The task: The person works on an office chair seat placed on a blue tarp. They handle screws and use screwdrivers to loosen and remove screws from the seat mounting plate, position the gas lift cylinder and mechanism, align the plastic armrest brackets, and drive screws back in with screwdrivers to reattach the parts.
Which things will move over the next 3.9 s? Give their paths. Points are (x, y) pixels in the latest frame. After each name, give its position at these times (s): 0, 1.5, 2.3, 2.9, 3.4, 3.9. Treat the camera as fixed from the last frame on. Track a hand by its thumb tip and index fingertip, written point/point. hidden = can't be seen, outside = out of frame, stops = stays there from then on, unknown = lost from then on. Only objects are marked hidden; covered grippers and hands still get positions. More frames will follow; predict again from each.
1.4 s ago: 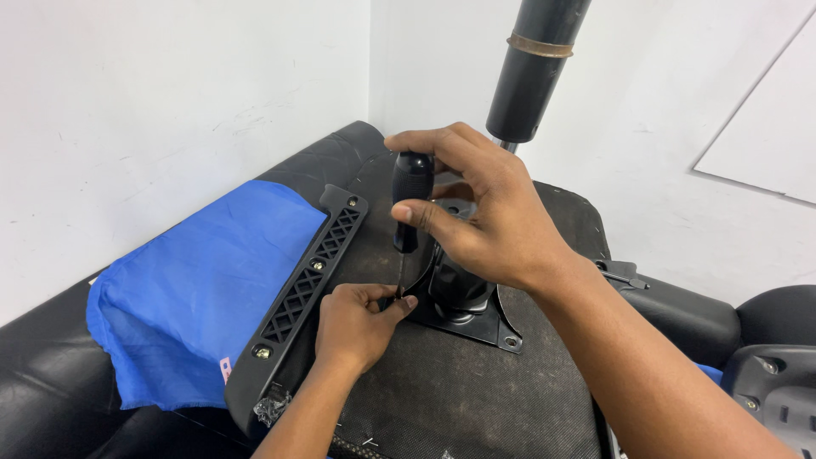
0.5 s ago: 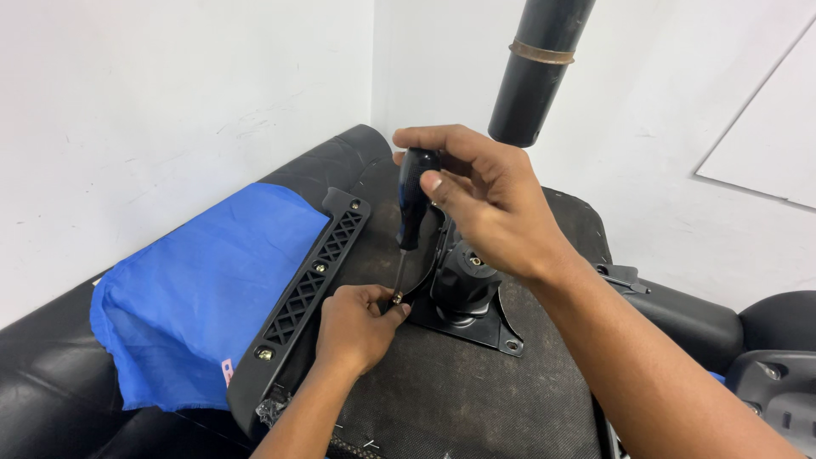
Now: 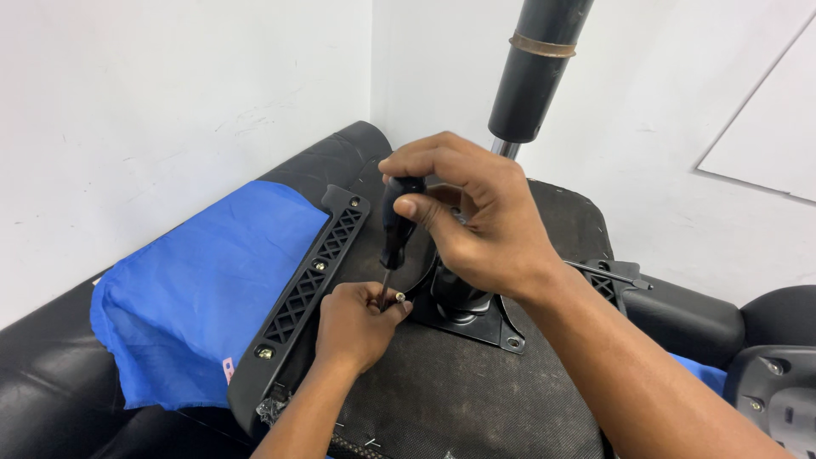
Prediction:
large black-handled screwdriver: (395, 242) (362, 298) stops
brass-coloured screw: (398, 297) hidden (481, 340) (691, 399) outside outside
left hand: (406, 306)/(397, 313) (387, 293)/(381, 290) (517, 353)/(485, 336) (665, 368)/(641, 362) (639, 370)/(629, 364) (639, 372)/(630, 368)
right hand: (403, 204)/(389, 175) (364, 369)/(375, 340) (501, 360)/(499, 351) (684, 416)/(684, 410) outside outside

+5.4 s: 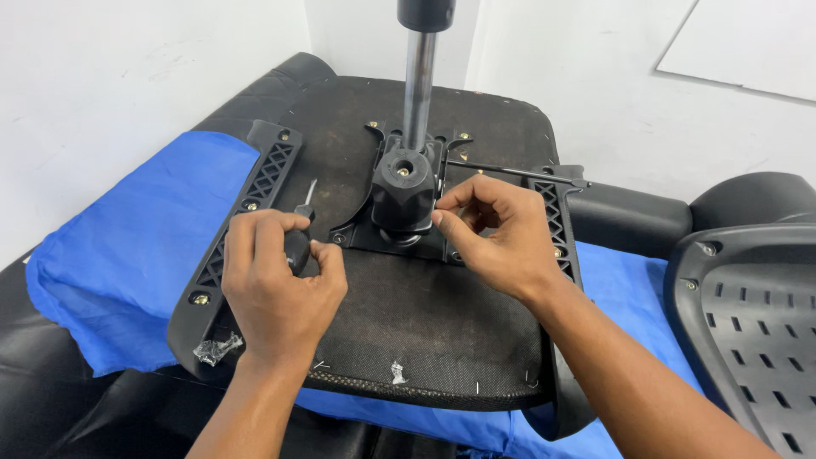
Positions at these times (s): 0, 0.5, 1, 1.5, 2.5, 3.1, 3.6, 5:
large black-handled screwdriver: (301, 229) (372, 142) (517, 66) (521, 61) (518, 43) (514, 58) (505, 58) (498, 64)
brass-coloured screw: (464, 136) (464, 136) (464, 136) (464, 136) (464, 136) (464, 136) (464, 136) (479, 146)
left hand: (310, 240)/(296, 219) (420, 113)/(355, 30) (399, 81)/(399, 78) (420, 91)/(421, 99) (506, 79)/(501, 62) (470, 125)/(476, 114) (462, 128)/(459, 120) (473, 141)/(481, 133)
right hand: (437, 214)/(443, 212) (388, 181)/(386, 124) (512, 68)/(544, 8) (517, 47)/outside (504, 43)/outside (518, 43)/outside (509, 44)/outside (508, 30)/outside

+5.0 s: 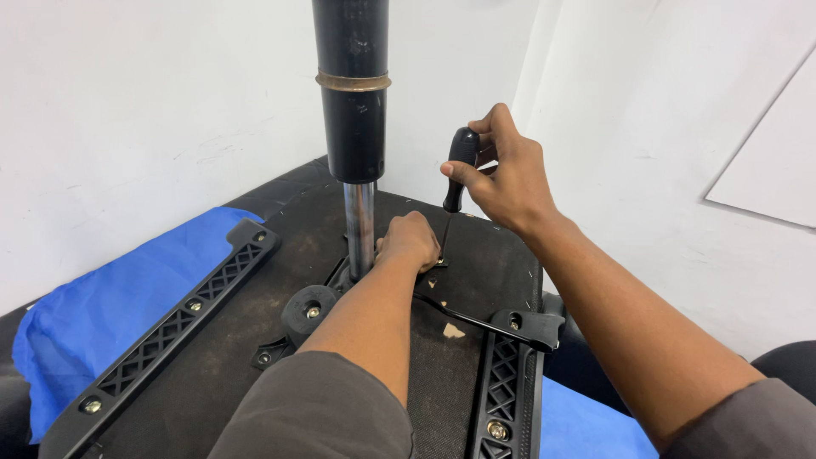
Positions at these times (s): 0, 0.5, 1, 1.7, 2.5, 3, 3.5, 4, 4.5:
large black-handled screwdriver: (456, 189) (457, 189) (460, 189) (458, 190) (457, 186) (461, 188) (458, 192) (458, 190) (491, 199)
brass-coloured screw: (441, 261) (441, 263) (441, 265) (437, 263) hidden hidden hidden (432, 259) (472, 269)
left hand: (423, 261)/(436, 252) (424, 258)/(434, 254) (429, 253)/(435, 249) (423, 247)/(421, 239) (430, 264)/(428, 254) (433, 262)/(430, 253) (444, 255)/(429, 235) unknown
right hand: (445, 166)/(476, 137) (449, 161)/(471, 139) (451, 160)/(464, 161) (462, 169)/(463, 165) (461, 161)/(462, 158) (466, 163)/(467, 162) (472, 175)/(451, 167) (476, 174)/(463, 169) (486, 182)/(483, 168)

